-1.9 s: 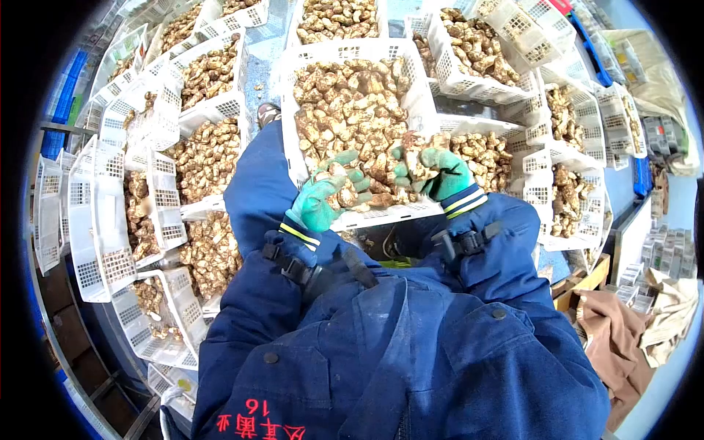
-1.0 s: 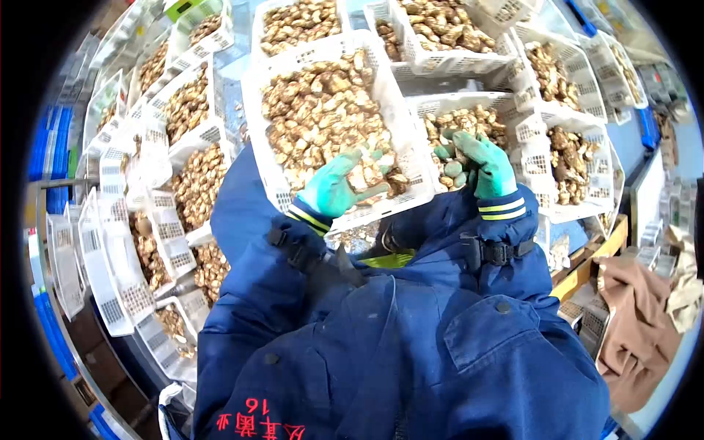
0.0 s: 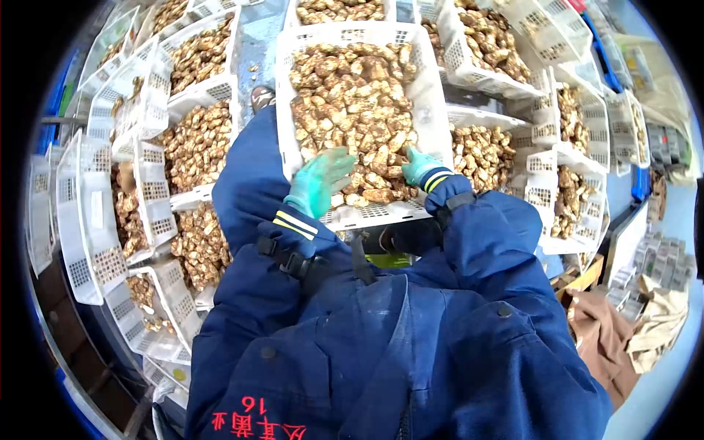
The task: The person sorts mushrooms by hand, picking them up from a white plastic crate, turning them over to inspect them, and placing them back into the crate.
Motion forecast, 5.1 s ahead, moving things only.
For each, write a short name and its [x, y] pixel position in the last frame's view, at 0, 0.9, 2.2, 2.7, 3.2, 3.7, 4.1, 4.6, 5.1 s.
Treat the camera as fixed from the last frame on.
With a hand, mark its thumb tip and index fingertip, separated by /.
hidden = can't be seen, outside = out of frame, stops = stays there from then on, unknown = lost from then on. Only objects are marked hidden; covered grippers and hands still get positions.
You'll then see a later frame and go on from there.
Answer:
handful of brown mushrooms: hidden [322, 177] [299, 166] [304, 166] [328, 176] [357, 199] [317, 187] [328, 181] [387, 174]
brown mushroom: hidden hidden hidden hidden hidden hidden [418, 179] [391, 174] hidden
left hand: [327, 154]/[345, 151] [320, 149]/[321, 137] [284, 139]/[295, 121] [299, 143]/[307, 125] [316, 151]/[325, 134] [362, 203]/[368, 162] [275, 152]/[336, 131] [297, 150]/[341, 131] [377, 185]/[382, 150]
right hand: [404, 166]/[408, 152] [398, 150]/[396, 137] [370, 186]/[373, 172] [370, 202]/[383, 192] [371, 186]/[384, 181] [363, 192]/[385, 180] [431, 170]/[400, 165] [395, 178]/[380, 165] [397, 181]/[384, 159]

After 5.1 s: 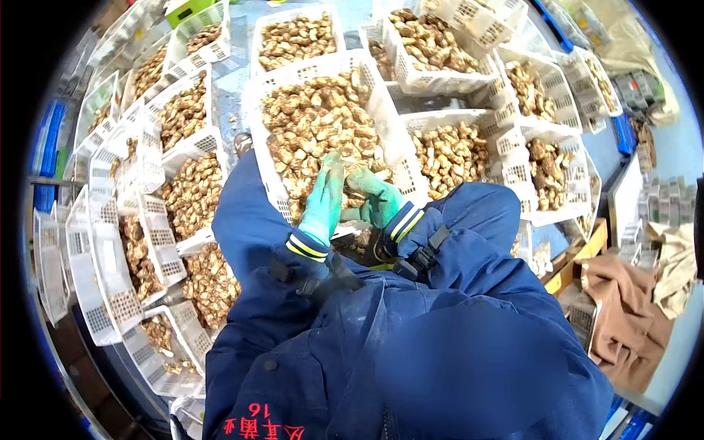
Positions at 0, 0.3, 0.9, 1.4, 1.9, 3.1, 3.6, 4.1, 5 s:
handful of brown mushrooms: [349, 178] [366, 180] [435, 146] hidden hidden hidden hidden hidden hidden
handful of brown mushrooms: hidden hidden hidden hidden hidden [241, 183] [270, 185] stops
left hand: [343, 189]/[341, 160] [332, 157]/[339, 146] [248, 163]/[271, 152] [219, 175]/[245, 156] [214, 175]/[243, 156] [247, 170]/[253, 163] [255, 164]/[273, 146] [266, 162]/[277, 157] [274, 162]/[281, 155]
right hand: [355, 181]/[345, 167] [384, 169]/[363, 163] [461, 141]/[437, 131] [410, 140]/[397, 140] [308, 199]/[305, 185] [299, 178]/[300, 171] [351, 131]/[346, 124] [359, 162]/[363, 155] [341, 143]/[343, 124]

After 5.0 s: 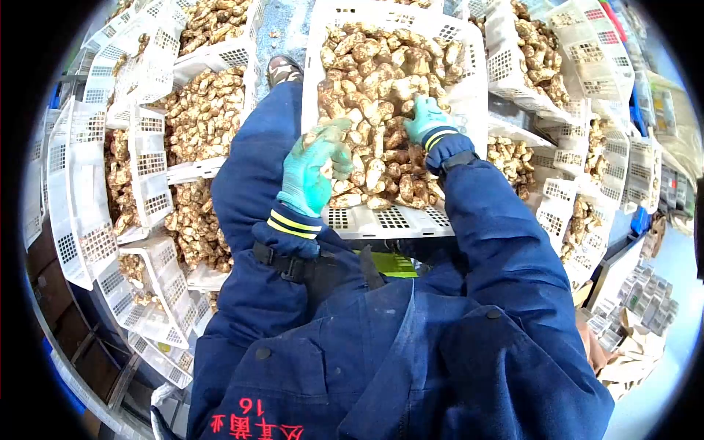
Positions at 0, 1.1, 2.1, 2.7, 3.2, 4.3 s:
handful of brown mushrooms: [326, 165] [337, 144] [340, 159] [348, 176] [373, 168] hidden
brown mushroom: hidden hidden hidden [444, 168] [425, 163] hidden
left hand: [335, 136]/[345, 124] [309, 136]/[354, 113] [312, 145]/[340, 112] [305, 136]/[380, 124] [337, 133]/[394, 130] [323, 132]/[364, 133]
right hand: [408, 121]/[418, 98] [428, 163]/[439, 151] [415, 164]/[418, 155] [475, 166]/[441, 146] [424, 174]/[419, 167] [555, 172]/[555, 158]

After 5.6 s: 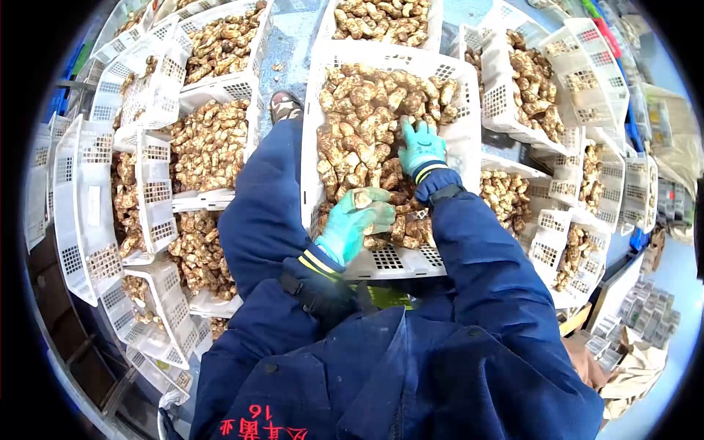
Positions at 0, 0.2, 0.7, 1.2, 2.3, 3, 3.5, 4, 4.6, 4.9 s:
handful of brown mushrooms: [362, 200] [347, 202] [357, 212] [358, 215] [392, 264] [386, 232] [352, 201] [351, 201] [423, 208] [476, 214]
left hand: [376, 206]/[385, 195] [369, 200]/[370, 194] [370, 203]/[379, 198] [368, 203]/[378, 197] [394, 237]/[432, 236] [381, 214]/[401, 202] [334, 186]/[353, 164] [307, 171]/[355, 156] [362, 192]/[399, 190] [337, 182]/[387, 181]
right hand: [404, 148]/[406, 118] [399, 165]/[405, 150] [418, 150]/[411, 127] [414, 157]/[414, 145] [414, 129]/[433, 124] [445, 181]/[442, 167] [431, 194]/[435, 184] [412, 198]/[424, 171] [431, 209]/[417, 189] [492, 221]/[464, 205]

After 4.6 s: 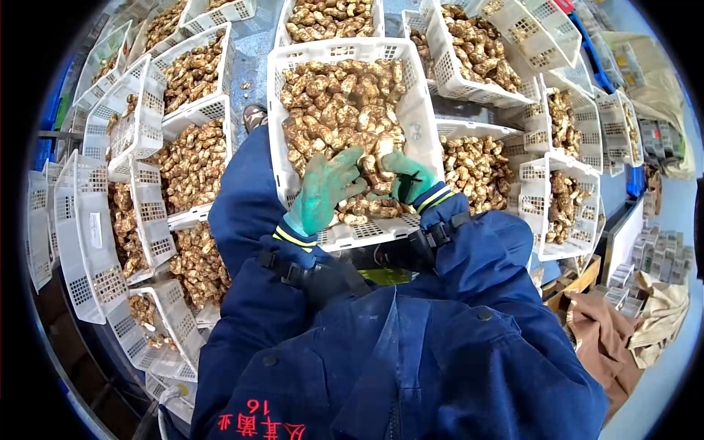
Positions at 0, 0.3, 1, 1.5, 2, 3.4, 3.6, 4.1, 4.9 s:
handful of brown mushrooms: [380, 163] [428, 154] hidden hidden hidden hidden hidden hidden hidden
handful of brown mushrooms: hidden hidden hidden [340, 199] [322, 188] [323, 181] [319, 178] [328, 181] [337, 185]
left hand: [317, 153]/[356, 152] [294, 149]/[342, 145] [305, 161]/[323, 159] [338, 166]/[350, 166] [326, 162]/[333, 155] [319, 160]/[325, 147] [328, 165]/[328, 142] [326, 170]/[334, 154] [327, 160]/[344, 143]
right hand: [386, 160]/[372, 148] [444, 155]/[416, 149] [352, 164]/[360, 152] [367, 118]/[376, 112] [359, 117]/[371, 112] [358, 76]/[362, 66] [349, 77]/[355, 61] [377, 94]/[382, 81] [418, 108]/[389, 98]

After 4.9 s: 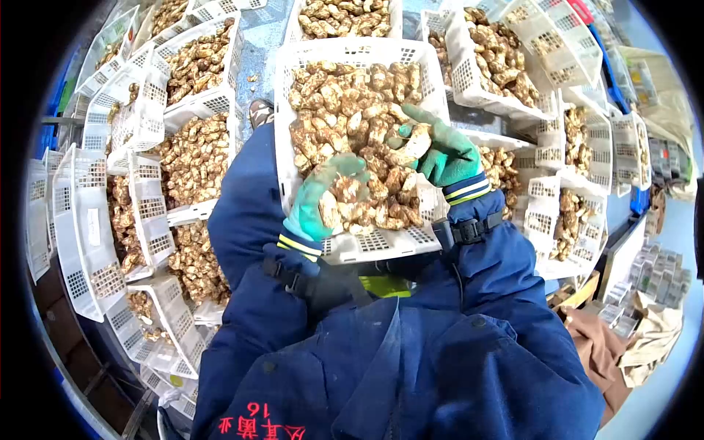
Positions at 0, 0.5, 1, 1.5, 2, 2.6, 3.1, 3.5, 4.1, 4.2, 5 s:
handful of brown mushrooms: [347, 207] [449, 195] hidden hidden hidden hidden hidden hidden hidden hidden hidden
brown mushroom: [416, 143] [533, 202] hidden hidden hidden hidden hidden hidden hidden hidden hidden
handful of brown mushrooms: hidden hidden hidden hidden hidden [323, 169] [325, 175] [333, 168] [341, 169] [340, 167] [336, 171]
brown mushroom: hidden hidden hidden hidden hidden hidden hidden hidden [386, 75] [380, 76] [379, 156]
left hand: [338, 180]/[357, 160] [435, 163]/[449, 152] [349, 151]/[379, 153] [325, 154]/[348, 158] [336, 153]/[341, 146] [341, 161]/[351, 159] [316, 148]/[327, 131] [336, 157]/[345, 139] [346, 156]/[354, 143] [345, 156]/[355, 140] [351, 173]/[354, 138]
right hand: [439, 128]/[407, 112] [547, 180]/[538, 167] [586, 178]/[575, 162] [409, 126]/[408, 112] [378, 138]/[387, 134] [391, 93]/[398, 84] [364, 122]/[367, 100] [371, 78]/[385, 70] [374, 82]/[393, 71] [370, 87]/[391, 71] [388, 177]/[383, 144]

